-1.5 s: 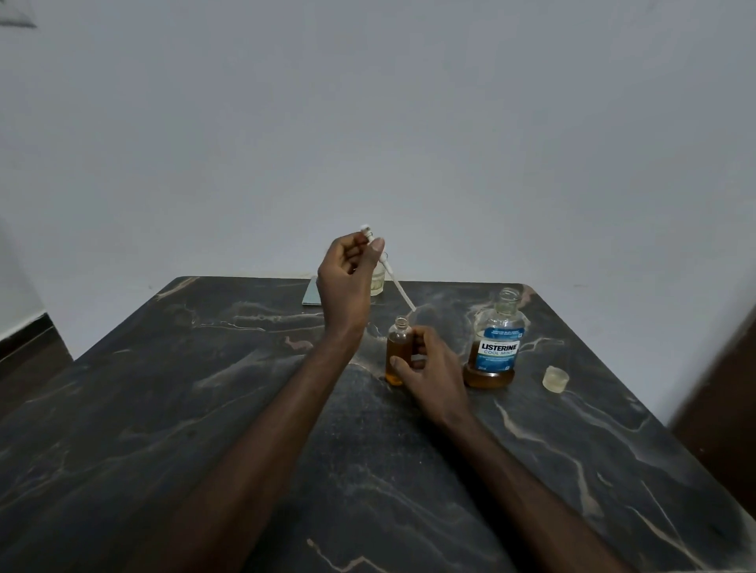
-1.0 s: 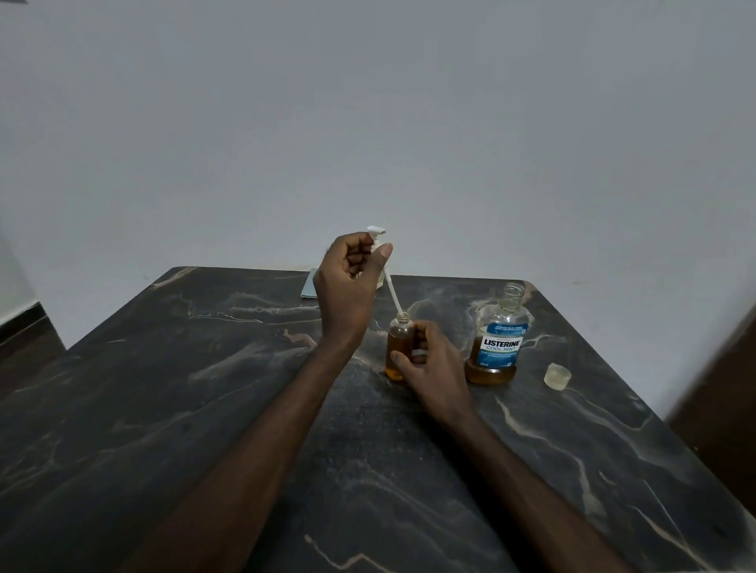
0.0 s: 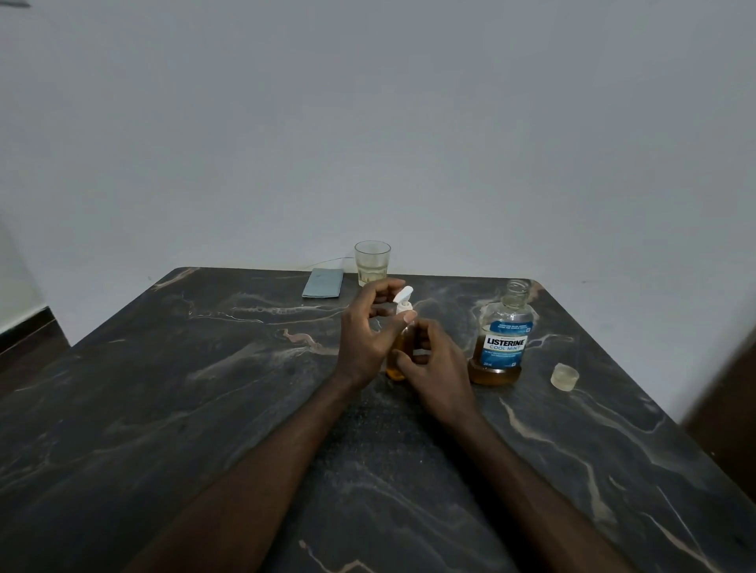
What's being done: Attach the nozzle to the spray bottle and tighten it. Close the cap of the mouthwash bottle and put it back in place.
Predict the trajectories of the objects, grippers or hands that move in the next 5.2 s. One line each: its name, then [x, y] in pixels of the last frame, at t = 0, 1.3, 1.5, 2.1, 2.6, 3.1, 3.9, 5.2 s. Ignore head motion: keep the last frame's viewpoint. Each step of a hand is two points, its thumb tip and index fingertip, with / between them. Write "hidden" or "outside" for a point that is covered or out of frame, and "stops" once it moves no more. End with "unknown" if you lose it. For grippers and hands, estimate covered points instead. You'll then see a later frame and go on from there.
left hand: [409, 309]/[400, 285] [412, 311]/[377, 261] [403, 308]/[378, 264] [412, 312]/[383, 281] [407, 313]/[390, 285] [412, 335]/[407, 297] [406, 349]/[405, 316] [519, 375]/[466, 311]
right hand: [394, 352]/[408, 322] [394, 352]/[407, 322] [396, 352]/[409, 323] [397, 352]/[411, 325] [399, 353]/[408, 318] [394, 353]/[411, 321] [394, 354]/[421, 313] [558, 371]/[567, 348]

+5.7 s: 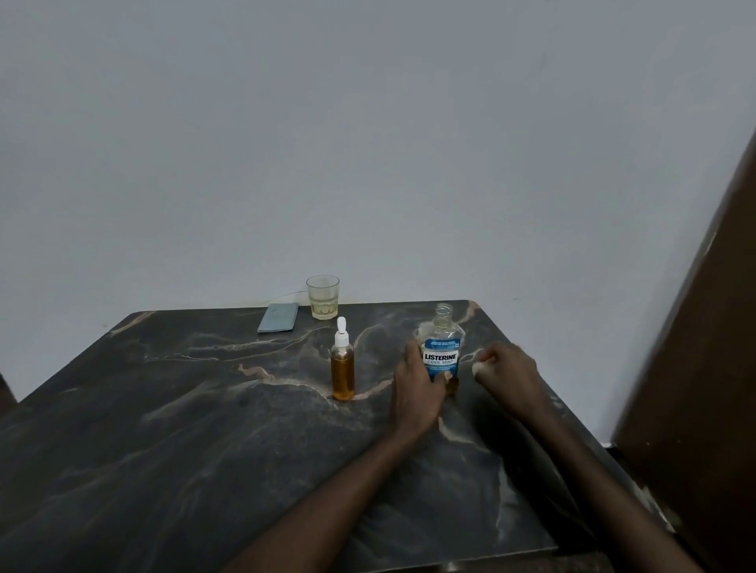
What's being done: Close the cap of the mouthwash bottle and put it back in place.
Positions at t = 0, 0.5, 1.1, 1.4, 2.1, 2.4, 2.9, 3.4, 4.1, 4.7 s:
Listerine mouthwash bottle: [441, 354] [442, 355] [442, 355] [442, 354] [444, 354] [444, 353] [443, 355] [447, 358] [510, 343] [509, 345]
translucent mouthwash cap: [480, 370] [466, 295] [446, 310] [445, 311] [445, 312] [446, 311] [447, 311] [452, 313] [517, 303] [518, 304]
left hand: [443, 374]/[419, 340] [442, 374]/[425, 344] [443, 373]/[425, 342] [441, 374]/[425, 343] [444, 373]/[425, 343] [444, 375]/[424, 347] [438, 378]/[424, 347] [428, 373]/[427, 356] [483, 358]/[485, 342] [333, 379]/[321, 357]
right hand: [479, 371]/[479, 365] [468, 296]/[469, 290] [453, 315]/[434, 297] [446, 314]/[441, 305] [457, 314]/[432, 307] [453, 314]/[435, 305] [465, 362]/[468, 322] [454, 378]/[461, 353] [510, 364]/[526, 347] [372, 392]/[378, 373]

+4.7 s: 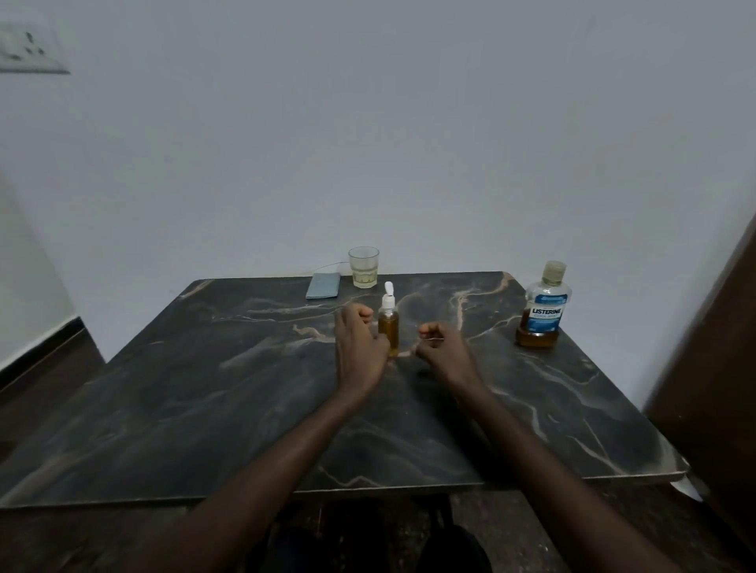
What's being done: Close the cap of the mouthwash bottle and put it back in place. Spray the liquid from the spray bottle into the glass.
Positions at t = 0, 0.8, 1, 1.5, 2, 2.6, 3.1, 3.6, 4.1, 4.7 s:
white pump nozzle: [389, 297] [417, 296] [412, 293] [412, 291] [411, 290] [413, 287] [415, 285] [396, 304] [400, 302] [398, 308]
small clear spray bottle with amber liquid: [389, 332] [414, 332] [408, 330] [411, 325] [410, 325] [410, 325] [427, 324] [415, 329] stops
clear drinking glass: [364, 267] [364, 267] [364, 267] [363, 263] [363, 265] [361, 304] [376, 324] stops
left hand: [381, 336]/[371, 316] [403, 341]/[400, 319] [375, 312]/[364, 287] [381, 274]/[338, 259] [380, 268]/[347, 261] [378, 311]/[347, 292] [383, 337]/[367, 305] stops
right hand: [414, 349]/[420, 333] [418, 335]/[416, 302] [407, 331]/[412, 296] [396, 328]/[401, 294] [402, 323]/[410, 277] [399, 315]/[427, 256] [415, 304]/[414, 261] [393, 332]/[385, 286] [396, 330]/[388, 291] [396, 328]/[388, 300]

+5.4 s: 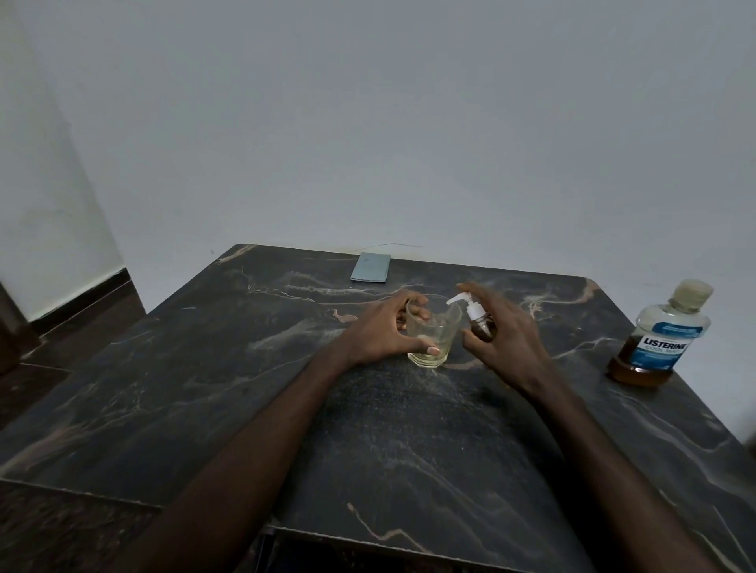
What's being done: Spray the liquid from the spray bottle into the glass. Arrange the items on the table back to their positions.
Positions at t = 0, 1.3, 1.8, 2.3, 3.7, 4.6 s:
white pump nozzle: [470, 305] [490, 298] [489, 292] [490, 295] [504, 268] [474, 225]
small clear spray bottle with amber liquid: [486, 334] [480, 343] [480, 337] [481, 338] [492, 307] [467, 256]
clear drinking glass: [432, 332] [419, 275] [423, 251] stops
left hand: [434, 351]/[424, 303] [428, 286]/[405, 273] [426, 262]/[416, 249] [398, 266]/[390, 246] [416, 324]/[407, 320] [416, 320]/[407, 304]
right hand: [465, 332]/[462, 287] [459, 328]/[472, 300] [462, 325]/[473, 296] [459, 329]/[473, 300] [487, 304]/[504, 283] [462, 255]/[480, 240]

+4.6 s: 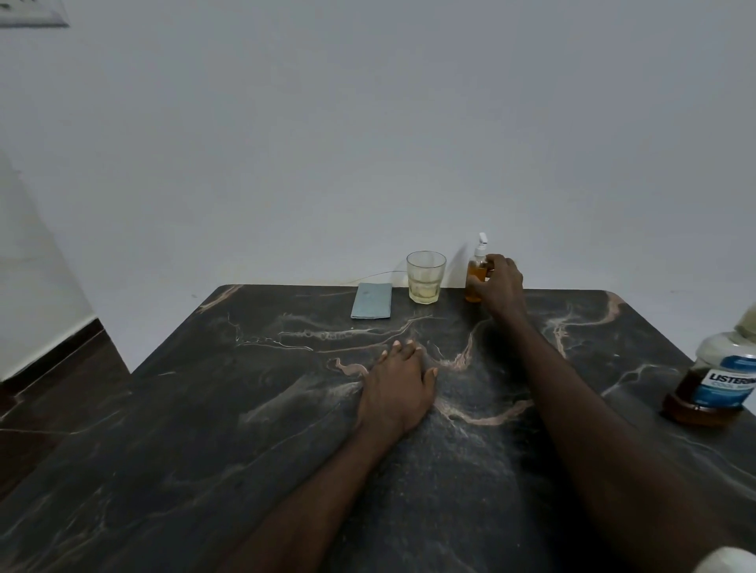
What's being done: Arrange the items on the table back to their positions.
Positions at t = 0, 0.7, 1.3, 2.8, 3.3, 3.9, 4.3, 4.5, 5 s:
Listerine mouthwash bottle: [721, 378] [721, 378] [721, 378] [572, 307] [546, 280] [535, 265] stops
translucent mouthwash cap: [749, 321] [749, 321] [749, 321] [582, 262] [554, 239] [543, 228] stops
left hand: [432, 365]/[418, 344] [434, 371]/[422, 364] [688, 395]/[667, 367] [566, 356]/[557, 336] [549, 328]/[531, 289] [540, 313]/[518, 278] [544, 310]/[538, 294] [520, 322]/[515, 317] [422, 328]/[407, 307]
right hand: [472, 279]/[489, 261] [516, 371]/[514, 345] outside [594, 337]/[593, 327] [563, 308]/[563, 290] [545, 302]/[550, 273] [555, 311]/[563, 287] [548, 321]/[553, 297] [456, 357]/[459, 325]

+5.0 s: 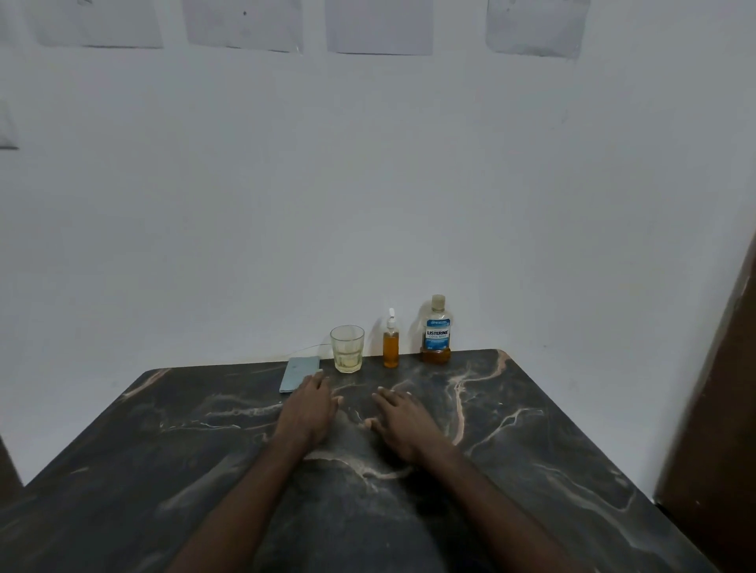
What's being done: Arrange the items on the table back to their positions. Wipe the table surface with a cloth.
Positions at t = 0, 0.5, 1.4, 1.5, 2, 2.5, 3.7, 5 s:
folded light blue cloth: [299, 375] [300, 370] [302, 407] [303, 420] [334, 489] [329, 471] [351, 467] [378, 519]
left hand: [341, 395]/[329, 377] [327, 379]/[311, 364] [328, 418]/[309, 399] [334, 435]/[311, 412] [358, 521]/[341, 506] [262, 477]/[256, 450] stops
right hand: [369, 418]/[372, 389] [360, 414]/[364, 415] [387, 428]/[378, 421] [389, 432]/[379, 421] [370, 476]/[361, 469] [289, 503]/[306, 463] [298, 500]/[318, 457] [311, 562]/[340, 501]

